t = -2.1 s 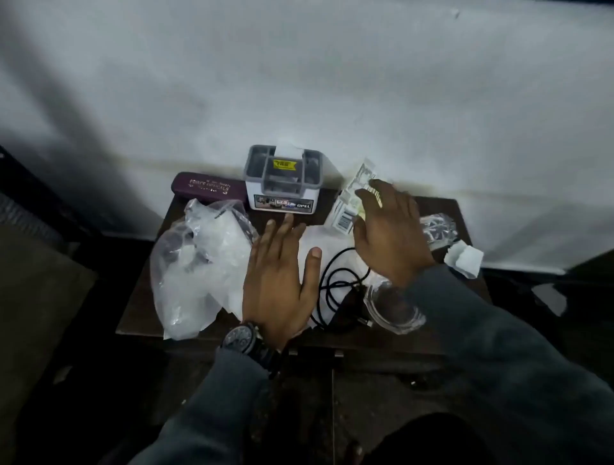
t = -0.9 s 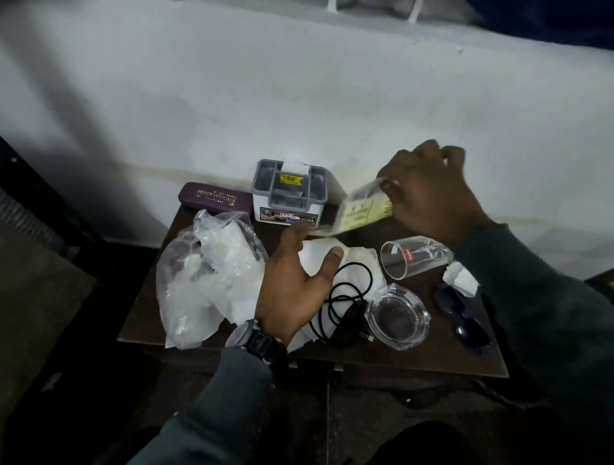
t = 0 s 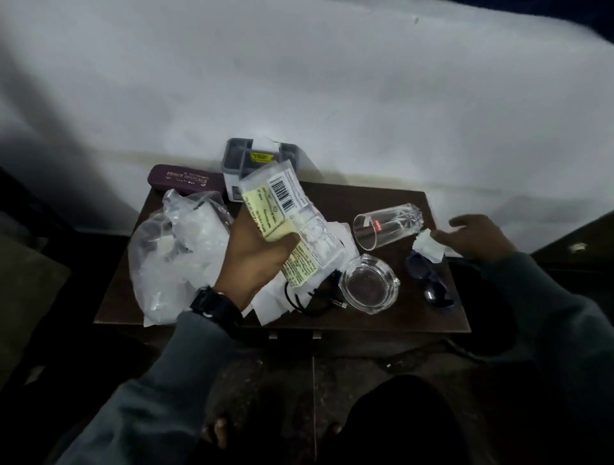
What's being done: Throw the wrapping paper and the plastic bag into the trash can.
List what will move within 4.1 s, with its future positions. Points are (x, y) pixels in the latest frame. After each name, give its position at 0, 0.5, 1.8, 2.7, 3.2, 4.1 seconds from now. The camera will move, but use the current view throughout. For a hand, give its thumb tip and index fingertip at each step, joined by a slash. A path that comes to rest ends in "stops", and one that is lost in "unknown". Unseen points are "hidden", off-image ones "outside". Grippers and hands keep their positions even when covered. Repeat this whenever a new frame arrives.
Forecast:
clear wrapper with yellow barcode label: (291, 223) (303, 198) (217, 147) (45, 135) (157, 150) (243, 137)
small crumpled white paper: (429, 246) (433, 244) hidden (35, 162) (168, 179) (256, 179)
clear plastic bag: (178, 254) (178, 254) (178, 254) (172, 233) (247, 145) (322, 164)
left hand: (290, 237)/(281, 204) (267, 225)/(286, 188) (222, 180)/(216, 166) (54, 159)/(47, 146) (177, 179)/(179, 172) (295, 189)/(290, 171)
right hand: (430, 234)/(449, 229) (439, 249)/(447, 240) (312, 210)/(317, 172) (208, 221)/(201, 227) (290, 104)/(299, 113) (380, 157)/(393, 150)

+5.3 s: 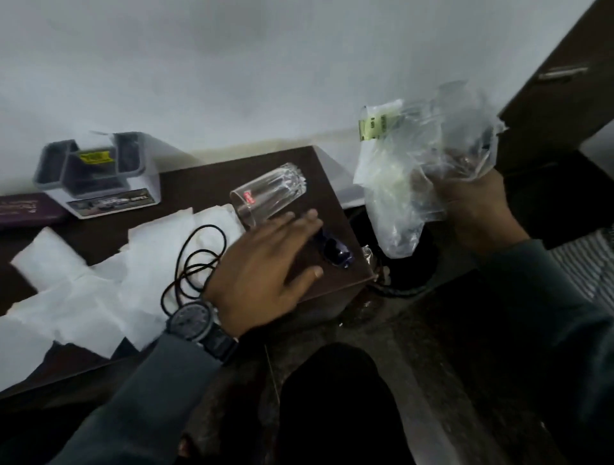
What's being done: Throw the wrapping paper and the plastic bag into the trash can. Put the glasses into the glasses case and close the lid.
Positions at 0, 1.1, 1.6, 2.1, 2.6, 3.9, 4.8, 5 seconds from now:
clear plastic bag: (422, 168) (370, 248) (374, 246) hidden hidden hidden hidden hidden
blue sunglasses: (331, 245) (331, 245) (331, 245) (331, 245) (311, 229) outside outside (37, 233)
purple glasses case: (29, 210) (29, 210) (29, 210) (29, 210) (29, 210) outside (24, 203) (73, 219)
left hand: (318, 268)/(316, 218) (375, 276)/(363, 245) (374, 270)/(363, 234) (298, 246)/(291, 210) (149, 250)/(138, 219) outside outside/(3, 209) (64, 249)/(73, 221)
right hand: (414, 176)/(431, 160) (374, 262)/(392, 246) (372, 255)/(402, 230) (359, 218)/(361, 210) (299, 247)/(310, 227) (5, 235)/outside (3, 236)/(19, 214) (38, 270)/(48, 233)

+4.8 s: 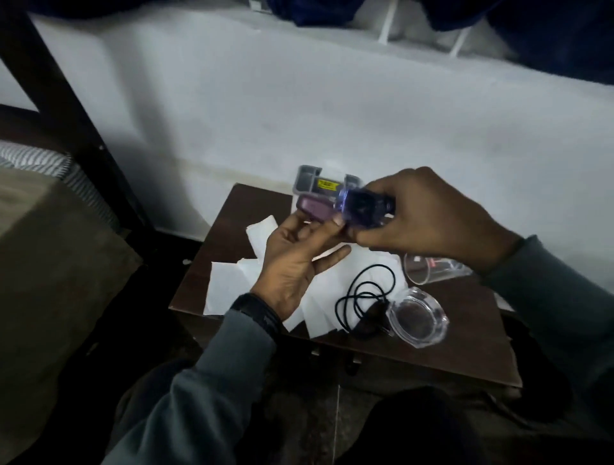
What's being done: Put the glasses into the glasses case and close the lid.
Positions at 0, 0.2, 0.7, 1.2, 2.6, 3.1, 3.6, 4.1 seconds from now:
blue sunglasses: (366, 206) (389, 245) (417, 240) (440, 175) (374, 216) (357, 221) (368, 221) (369, 219)
purple glasses case: (321, 208) (347, 231) (362, 225) (384, 216) (365, 198) (372, 199) stops
left hand: (341, 226)/(336, 213) (368, 254)/(365, 236) (373, 246)/(370, 226) (374, 260)/(370, 242) (357, 244)/(356, 220) (357, 242)/(354, 216) (357, 242)/(356, 216) (359, 246)/(359, 219)
right hand: (353, 234)/(358, 223) (384, 266)/(368, 241) (399, 253)/(380, 212) (412, 187)/(409, 168) (364, 230)/(369, 208) (381, 217)/(367, 207) (379, 226)/(374, 212) (378, 229)/(376, 210)

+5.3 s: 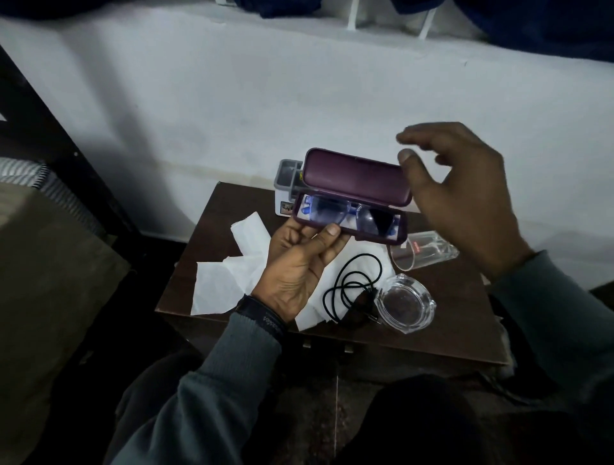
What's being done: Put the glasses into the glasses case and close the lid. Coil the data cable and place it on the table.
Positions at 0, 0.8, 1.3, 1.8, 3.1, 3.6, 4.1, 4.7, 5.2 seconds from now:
purple glasses case: (353, 196) (346, 212) (341, 217) (328, 215) (229, 189) (242, 190) stops
black data cable: (352, 288) (352, 288) (352, 288) (352, 288) (352, 288) (352, 288) (352, 288) (350, 285) (372, 259)
left hand: (337, 236)/(334, 217) (334, 227)/(330, 206) (324, 218)/(326, 206) (315, 212)/(316, 204) (248, 223)/(251, 223) (254, 217)/(260, 213) (323, 241)/(317, 235) (333, 247)/(331, 242) (349, 261)/(351, 239)
right hand: (408, 154)/(399, 139) (371, 215)/(364, 194) (362, 214)/(360, 202) (334, 238)/(342, 191) (247, 203)/(246, 182) (307, 179)/(303, 168) (406, 259)/(401, 249) (359, 314)/(342, 305) (394, 238)/(389, 227)

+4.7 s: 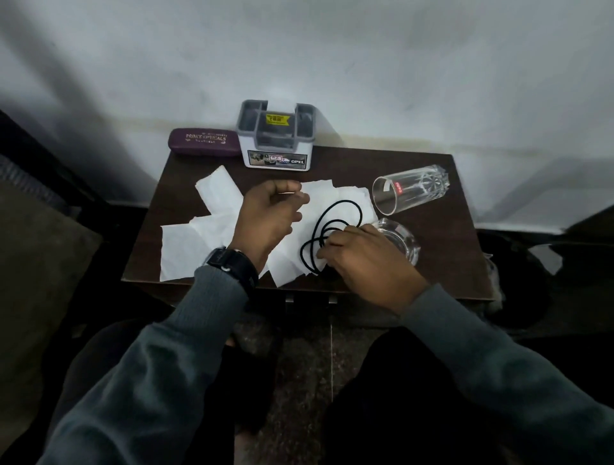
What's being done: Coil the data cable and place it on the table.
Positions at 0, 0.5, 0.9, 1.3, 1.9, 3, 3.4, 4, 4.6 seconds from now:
black data cable: (329, 235) (346, 203) (376, 115) (478, 17) hidden hidden hidden hidden hidden
left hand: (303, 194)/(301, 189) (321, 208)/(321, 183) (314, 161)/(294, 124) (283, 88)/(284, 56) unknown
right hand: (339, 264)/(320, 256) (364, 175)/(357, 161) (447, 75)/outside unknown

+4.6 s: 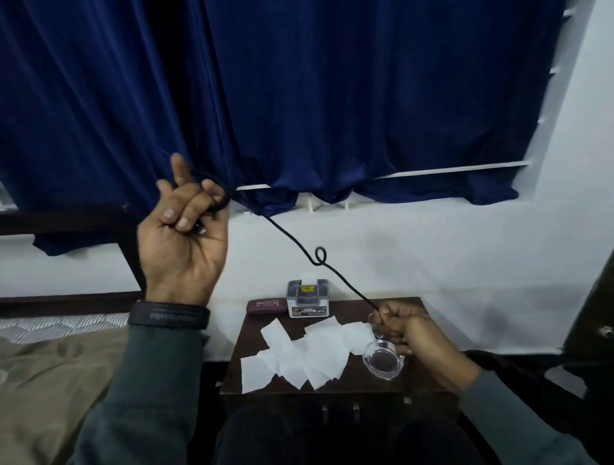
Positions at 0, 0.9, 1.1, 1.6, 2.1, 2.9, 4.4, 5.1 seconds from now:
black data cable: (259, 216) (286, 237) (295, 228) (262, 215) (302, 223) (316, 263) (318, 253) (312, 252)
left hand: (182, 180)/(197, 159) (232, 168)/(261, 157) (246, 172)/(276, 162) (194, 177)/(218, 163) (288, 189)/(323, 186) (312, 243)/(338, 254) (304, 246)/(340, 250) (282, 244)/(298, 258)
right hand: (380, 319)/(379, 327) (307, 281)/(286, 288) (296, 271)/(288, 267) (345, 273)/(330, 275) (296, 244)/(288, 226) (330, 263)/(339, 264) (339, 235)/(330, 239) (341, 253)/(342, 241)

